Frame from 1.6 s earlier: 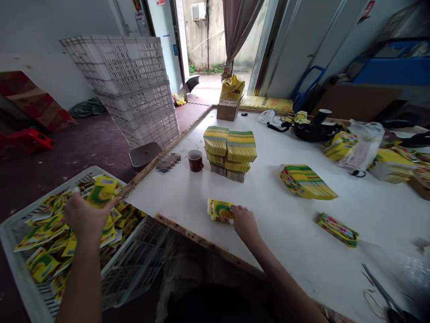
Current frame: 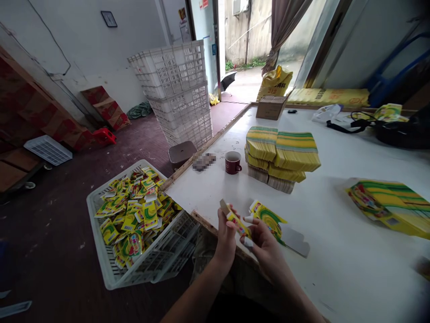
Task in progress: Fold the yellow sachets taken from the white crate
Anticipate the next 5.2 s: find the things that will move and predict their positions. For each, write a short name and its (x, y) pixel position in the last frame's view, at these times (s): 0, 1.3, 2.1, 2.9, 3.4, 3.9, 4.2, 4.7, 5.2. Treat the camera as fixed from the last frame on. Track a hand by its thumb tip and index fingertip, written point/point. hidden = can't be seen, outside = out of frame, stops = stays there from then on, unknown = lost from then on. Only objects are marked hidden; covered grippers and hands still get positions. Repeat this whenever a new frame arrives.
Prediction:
yellow sachet carton: (236, 222) (250, 234) (248, 233) hidden hidden hidden hidden hidden hidden
yellow sachet carton: (269, 220) (269, 220) (269, 220) (269, 220) (271, 218) (266, 216) (248, 226) (236, 225) (249, 228)
left hand: (229, 218)/(234, 211) (259, 246)/(242, 215) (242, 245)/(241, 222) unknown

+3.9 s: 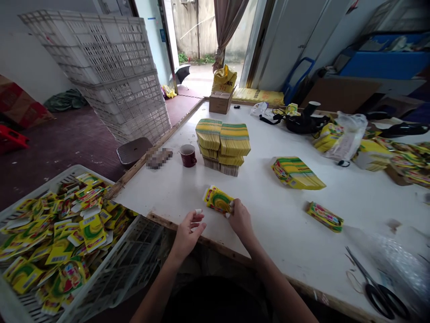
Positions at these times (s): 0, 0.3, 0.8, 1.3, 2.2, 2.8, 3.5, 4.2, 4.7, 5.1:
yellow sachet carton: (220, 200) (201, 213) (188, 215) (202, 214) (204, 216) (205, 218) (208, 223) (204, 219) hidden hidden
left hand: (205, 223)/(200, 213) (193, 207)/(200, 199) (167, 210)/(187, 201) (188, 209)/(190, 204) (212, 227)/(194, 201) (200, 222)/(198, 207) (206, 235)/(204, 212) (203, 230)/(198, 209) unknown
right hand: (232, 214)/(231, 207) (212, 228)/(218, 218) (196, 240)/(202, 223) (217, 214)/(211, 214) (219, 212)/(210, 218) (217, 225)/(214, 220) (208, 228)/(203, 209) (215, 225)/(211, 218) (227, 215)/(228, 203) (234, 212)/(230, 202)

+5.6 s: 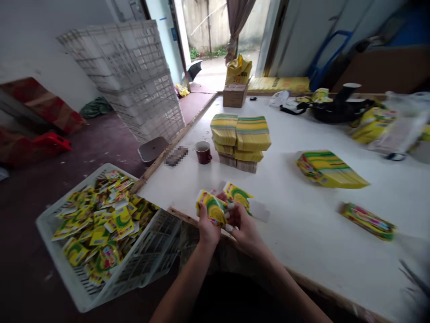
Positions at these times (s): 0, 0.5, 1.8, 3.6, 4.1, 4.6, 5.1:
yellow sachet carton: (213, 207) (214, 205) (229, 209) hidden hidden hidden hidden
yellow sachet carton: (239, 197) (239, 197) (239, 197) (236, 195) (222, 198) (206, 209) (212, 213)
left hand: (203, 202)/(214, 195) (203, 205)/(208, 198) (228, 222)/(211, 196) (165, 192)/(141, 184) (215, 209)/(208, 198) unknown
right hand: (225, 223)/(229, 209) (219, 221)/(220, 207) (236, 210)/(220, 215) (253, 208)/(248, 200) (237, 214)/(240, 200) (213, 226)/(216, 208) (229, 214)/(221, 213)

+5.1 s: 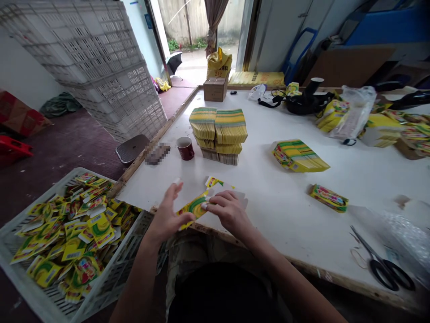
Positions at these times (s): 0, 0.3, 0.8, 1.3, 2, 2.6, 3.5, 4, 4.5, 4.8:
yellow sachet carton: (195, 209) (202, 208) (205, 207) (202, 207) (210, 210) (207, 208) (164, 199) hidden hidden hidden
left hand: (195, 212)/(183, 185) (208, 219)/(198, 195) (203, 215)/(202, 197) (204, 213)/(197, 192) (211, 219)/(204, 199) (202, 219)/(199, 200) (170, 208)/(155, 199) (187, 207)/(176, 196) (197, 210)/(193, 200) (197, 210)/(196, 203)
right hand: (211, 208)/(204, 207) (215, 203)/(217, 187) (207, 207)/(210, 206) (219, 206)/(216, 205) (216, 200)/(209, 199) (215, 211)/(207, 195) (213, 207)/(216, 192) (234, 201)/(229, 191) (232, 194)/(232, 192) (235, 192)/(236, 193)

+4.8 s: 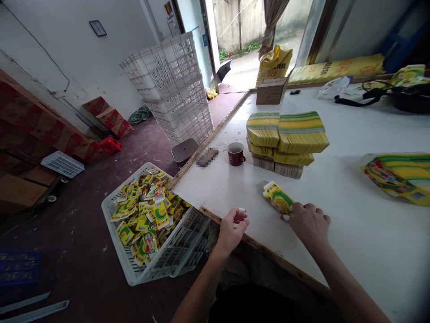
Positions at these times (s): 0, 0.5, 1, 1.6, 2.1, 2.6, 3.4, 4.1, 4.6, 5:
yellow sachet carton: (279, 199) (275, 201) (276, 201) (268, 205) (254, 208) (263, 212) (275, 218) (272, 216) (272, 217) (274, 222)
left hand: (248, 221)/(245, 212) (264, 220)/(253, 208) (265, 203)/(257, 200) (255, 202)/(250, 197) (235, 196)/(242, 200) (242, 200)/(244, 198) (264, 234)/(254, 204) (258, 226)/(255, 209) (259, 227)/(251, 206) (260, 233)/(258, 214)
right hand: (296, 211)/(296, 212) (290, 217)/(288, 209) (293, 219)/(285, 211) (275, 225)/(274, 217) (254, 232)/(256, 224) (269, 223)/(261, 218) (278, 215)/(266, 209) (277, 217)/(268, 220) (278, 221)/(264, 220) (263, 224)/(255, 207)

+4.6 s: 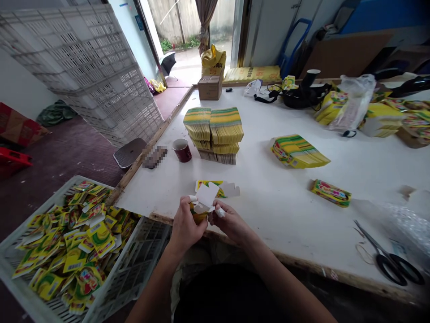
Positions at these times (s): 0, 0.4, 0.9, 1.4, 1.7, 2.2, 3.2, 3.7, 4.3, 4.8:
yellow sachet carton: (214, 187) (214, 187) (214, 187) (214, 187) (214, 187) (214, 187) (212, 187) (200, 195) (191, 203) (197, 202)
left hand: (204, 217)/(195, 200) (206, 222)/(202, 206) (203, 222)/(198, 203) (205, 226)/(201, 207) (202, 227)/(198, 209) (200, 222)/(198, 207) (193, 210)/(187, 198) (199, 207)/(197, 200) (181, 203)/(188, 194) (194, 200)/(194, 193)
right hand: (215, 208)/(207, 209) (204, 213)/(200, 199) (214, 215)/(207, 193) (211, 225)/(206, 219) (208, 228)/(200, 219) (203, 224)/(202, 199) (220, 196)/(226, 188) (214, 204)/(217, 198) (198, 222)/(200, 206) (204, 205)/(196, 208)

